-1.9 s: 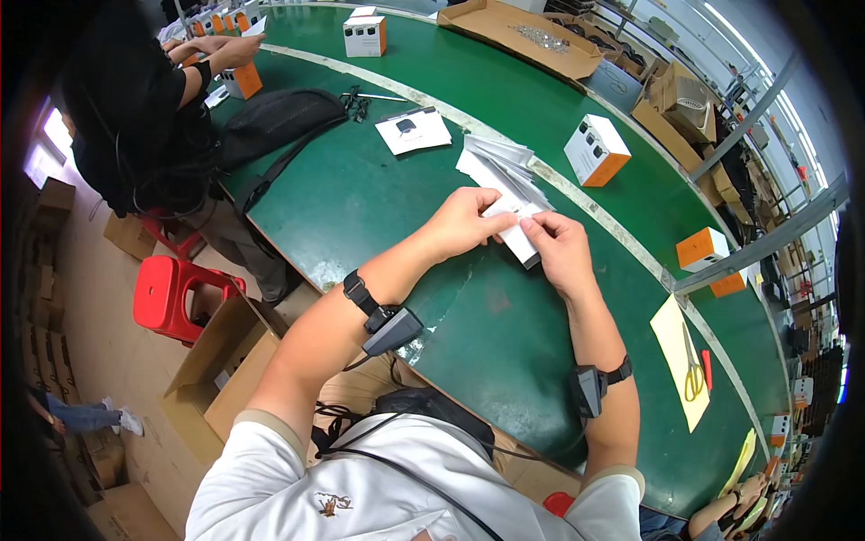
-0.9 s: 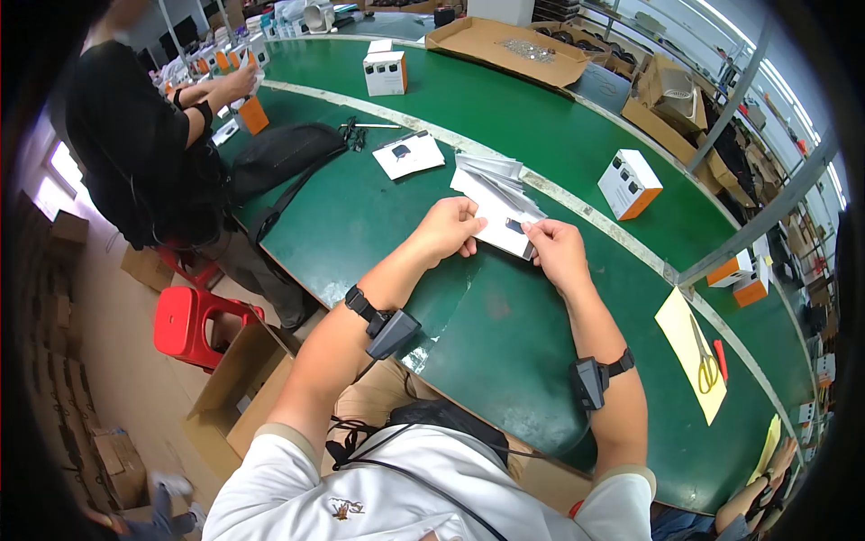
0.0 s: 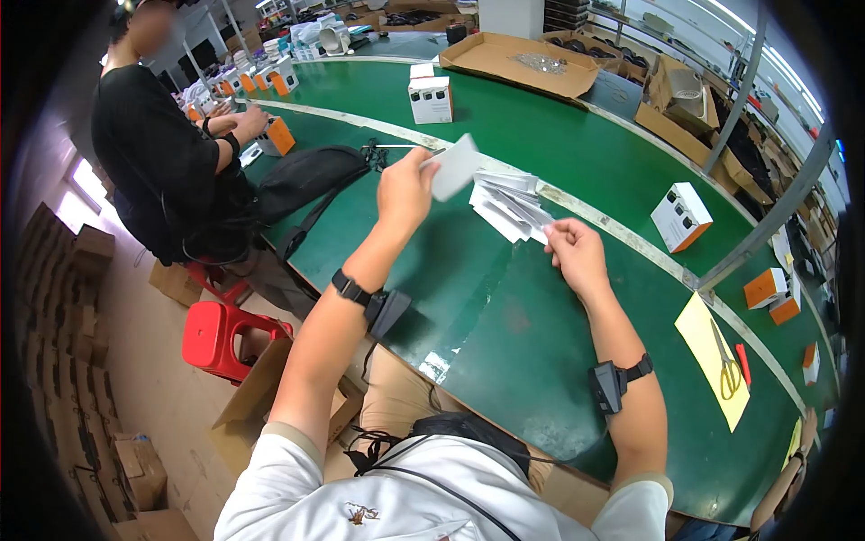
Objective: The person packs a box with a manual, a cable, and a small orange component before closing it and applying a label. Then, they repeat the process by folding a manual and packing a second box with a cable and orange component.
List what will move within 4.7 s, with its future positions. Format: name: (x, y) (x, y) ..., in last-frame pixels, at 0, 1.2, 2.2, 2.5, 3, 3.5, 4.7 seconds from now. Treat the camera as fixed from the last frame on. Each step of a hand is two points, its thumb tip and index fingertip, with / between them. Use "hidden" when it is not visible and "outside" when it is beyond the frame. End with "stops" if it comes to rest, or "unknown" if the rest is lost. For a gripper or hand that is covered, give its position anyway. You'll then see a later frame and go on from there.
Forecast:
white folded paper manual: (453, 166) (428, 173) (428, 173) (428, 173) (428, 173) hidden hidden
white folded paper manual: (535, 230) (522, 247) (518, 259) (522, 251) (503, 217) (428, 163) (426, 173)
white folded paper manual: hidden hidden hidden hidden hidden (536, 231) (524, 246)
left hand: (432, 166)/(429, 162) (515, 234)/(514, 233) (512, 233)/(507, 238) (508, 233)/(500, 239) (487, 206)/(481, 199) (426, 184)/(425, 186) (514, 240)/(518, 236)
right hand: (546, 229)/(546, 234) (530, 235)/(526, 241) (522, 246)/(524, 253) (537, 242)/(537, 254) (539, 248)/(539, 253) (538, 249)/(538, 254) (530, 234)/(529, 239)

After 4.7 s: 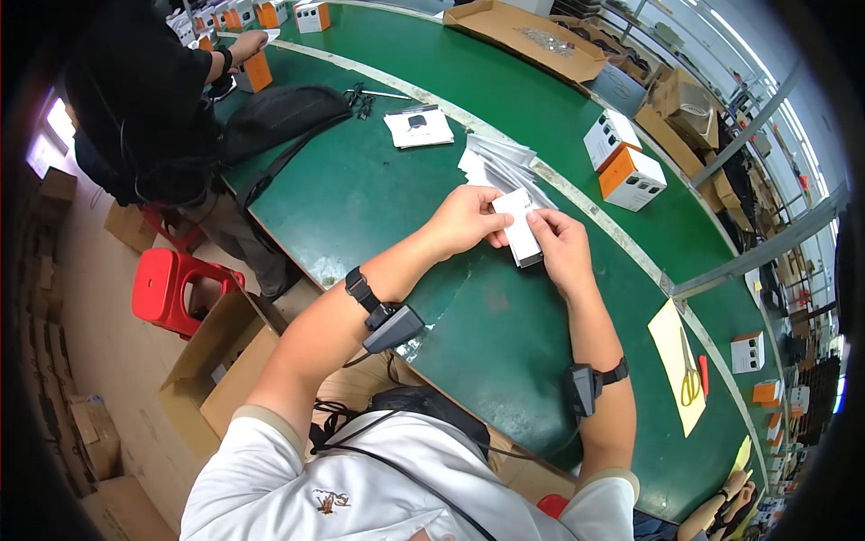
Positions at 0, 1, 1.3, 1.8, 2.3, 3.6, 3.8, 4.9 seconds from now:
white folded paper manual: (520, 226) (506, 229) (507, 222) (492, 191) (410, 120) (415, 127) stops
white folded paper manual: hidden hidden hidden hidden (517, 206) (506, 220) (509, 222) (503, 224)
left hand: (511, 218)/(513, 214) (500, 204)/(494, 209) (494, 199)/(486, 212) (477, 169)/(471, 165) (398, 140)/(397, 142) (498, 210)/(500, 203) (498, 210)/(501, 208) (490, 203)/(484, 209)

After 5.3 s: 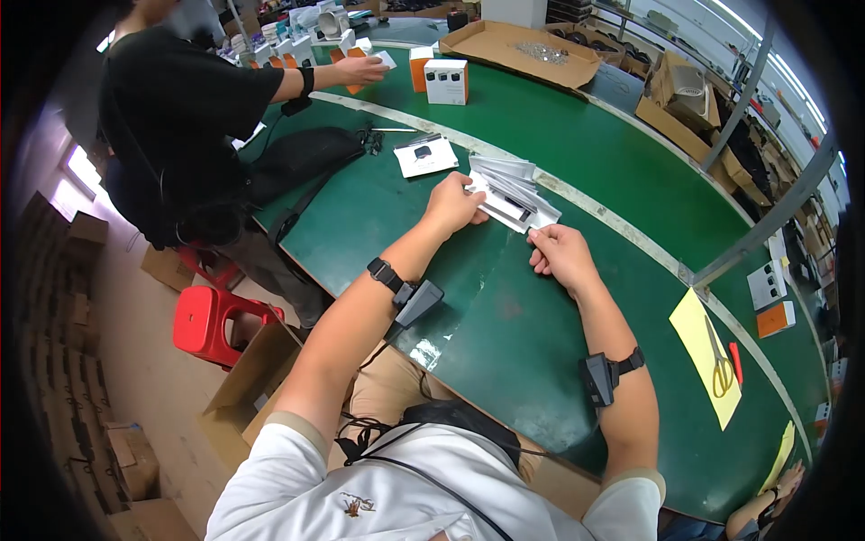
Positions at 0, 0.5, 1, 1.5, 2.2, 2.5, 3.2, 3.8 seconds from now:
white folded paper manual: (501, 206) (423, 151) stops
white folded paper manual: hidden (522, 219) (523, 210) (497, 212) (506, 241) (509, 237) (503, 257) (578, 241)
white and orange product box: hidden (365, 67) (365, 67) (365, 67) (365, 67) (365, 67) (440, 77) (235, 339)
left hand: (482, 195)/(472, 189) (420, 167)/(418, 171) (508, 213)/(506, 209) (495, 214)/(492, 203) (501, 215)/(487, 219) (496, 173)/(487, 185) (421, 53)/(414, 49) (404, 320)/(395, 280)
right hand: (532, 231)/(530, 246) (518, 249)/(520, 233) (543, 216)/(546, 205) (521, 238)/(506, 219) (511, 232)/(510, 244) (522, 232)/(519, 241) (516, 258)/(521, 253) (573, 251)/(583, 227)

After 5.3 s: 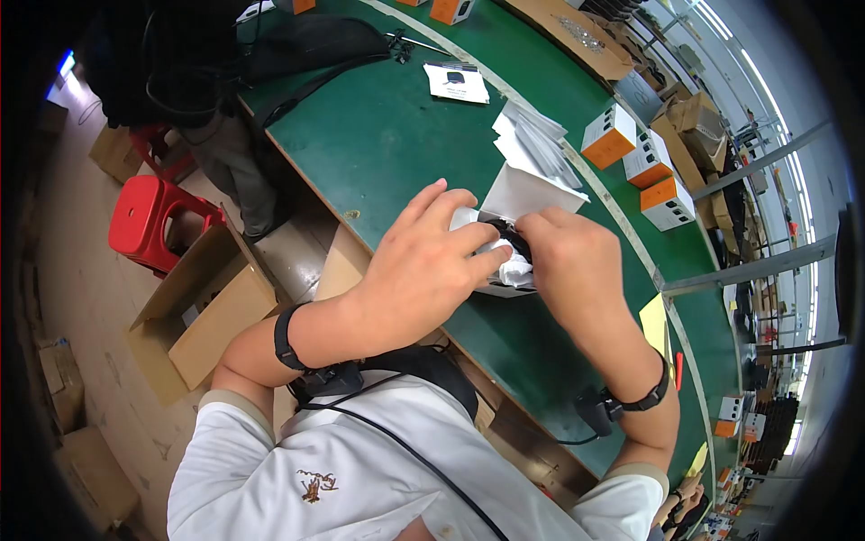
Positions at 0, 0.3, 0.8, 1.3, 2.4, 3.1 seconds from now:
white and orange product box: (507, 260) (465, 195) (457, 142) (442, 95) (475, 92) (478, 104)
left hand: (474, 275)/(506, 248) (462, 263)/(491, 238) (450, 237)/(479, 213) (465, 191)/(473, 160) (455, 185)/(470, 158) (456, 182)/(465, 162)
right hand: (539, 237)/(537, 235) (544, 217)/(539, 211) (540, 204)/(537, 205) (506, 202)/(501, 181) (491, 196)/(498, 162) (493, 201)/(488, 173)

